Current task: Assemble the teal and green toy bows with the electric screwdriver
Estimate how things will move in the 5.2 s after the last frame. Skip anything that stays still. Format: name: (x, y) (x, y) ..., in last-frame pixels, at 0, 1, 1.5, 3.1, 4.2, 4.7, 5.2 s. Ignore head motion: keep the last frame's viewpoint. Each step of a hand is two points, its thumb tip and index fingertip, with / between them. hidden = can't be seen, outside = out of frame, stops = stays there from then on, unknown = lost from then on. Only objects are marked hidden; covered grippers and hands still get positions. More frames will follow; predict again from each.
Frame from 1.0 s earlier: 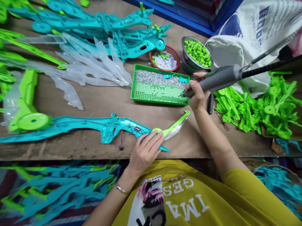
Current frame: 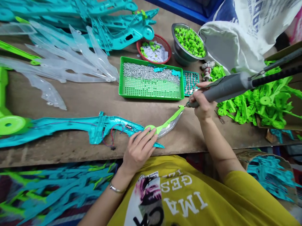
grey electric screwdriver: (223, 89) (208, 72) (202, 69) (191, 113) (175, 66) stops
teal bow body with green limbs: (98, 127) (99, 127) (98, 128) (99, 128) (152, 131) (155, 129) (157, 130)
left hand: (154, 143)/(160, 135) (154, 142)/(157, 136) (157, 143)/(149, 133) (160, 146)/(153, 133) (142, 141)/(147, 134) (169, 135)/(166, 125) (165, 126)/(163, 123)
right hand: (195, 91)/(199, 86) (183, 73)/(187, 70) (180, 71)/(183, 70) (150, 131)/(150, 115) (183, 142)/(184, 126) (193, 132)/(191, 126) (193, 134)/(191, 131)

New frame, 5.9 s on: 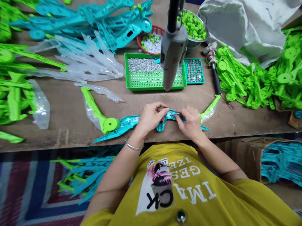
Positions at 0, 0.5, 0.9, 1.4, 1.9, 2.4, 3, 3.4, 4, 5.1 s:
left hand: (170, 110)/(169, 110) (164, 123)/(174, 115) (160, 118)/(173, 119) (167, 113)/(169, 113) (165, 118)/(167, 119) (166, 115)/(166, 116) (166, 114)/(165, 115) (162, 120)/(166, 118) (169, 109)/(169, 103) (171, 106)/(172, 104)
right hand: (177, 114)/(176, 113) (183, 111)/(180, 109) (172, 134)/(175, 129) (173, 122)/(171, 119) (173, 122)/(173, 121) (173, 118)/(175, 109) (176, 116)/(171, 113) (177, 112)/(174, 113) (176, 116)/(175, 112) (166, 126)/(165, 128)

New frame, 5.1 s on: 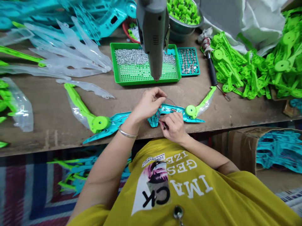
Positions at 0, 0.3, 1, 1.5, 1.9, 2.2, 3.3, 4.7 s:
left hand: (165, 99)/(166, 98) (156, 106)/(161, 107) (155, 110)/(156, 109) (159, 116)/(159, 117) (160, 113)/(163, 112) (160, 111)/(157, 107) (160, 110)/(158, 106) (159, 111)/(156, 105)
right hand: (161, 121)/(160, 123) (161, 121)/(160, 121) (162, 111)/(163, 111) (160, 110)/(164, 108) (158, 105)/(156, 96) (165, 110)/(156, 97) (157, 108)/(159, 102) (165, 109)/(155, 103)

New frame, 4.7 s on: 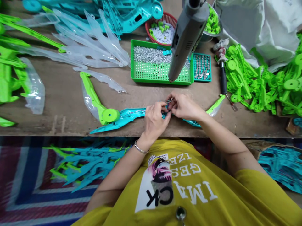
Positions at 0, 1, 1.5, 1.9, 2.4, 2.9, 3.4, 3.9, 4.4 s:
left hand: (168, 112)/(166, 105) (166, 111)/(161, 98) (166, 111)/(161, 92) (167, 110)/(167, 89) (168, 110)/(169, 100) (169, 111)/(169, 113) (169, 125)/(171, 110) stops
right hand: (174, 111)/(166, 103) (166, 110)/(167, 108) (172, 110)/(169, 110) (173, 110)/(167, 110) (174, 110)/(169, 106) (179, 106)/(173, 104) (177, 104)/(172, 105) (170, 107)/(165, 103) (170, 107)/(169, 106)

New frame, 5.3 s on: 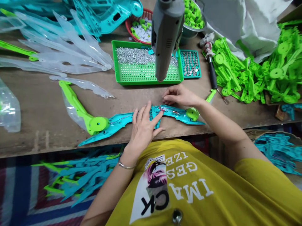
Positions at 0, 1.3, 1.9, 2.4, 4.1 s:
right hand: (164, 100)/(164, 101) (180, 115)/(177, 115) (178, 112)/(177, 105) (117, 87)/(102, 84) unknown

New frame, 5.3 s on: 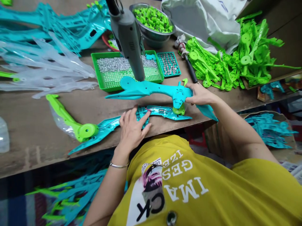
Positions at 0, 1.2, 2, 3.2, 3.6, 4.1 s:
teal bow body with green limbs: (142, 114) (142, 118) (136, 121) (140, 120) (143, 120) (140, 118)
teal bow cover shell: (178, 95) (143, 112) (137, 117) (140, 118) (144, 118) (140, 115)
left hand: (148, 123)/(149, 112) (150, 122)/(147, 110) (80, 156)/(69, 153) (141, 117)/(140, 108) (145, 118)/(145, 110) (142, 115)/(142, 107)
right hand: (185, 101)/(182, 94) (149, 115)/(145, 106) (148, 117)/(144, 107) (142, 126)/(144, 125) (135, 123)/(140, 121) (159, 106)/(159, 106)

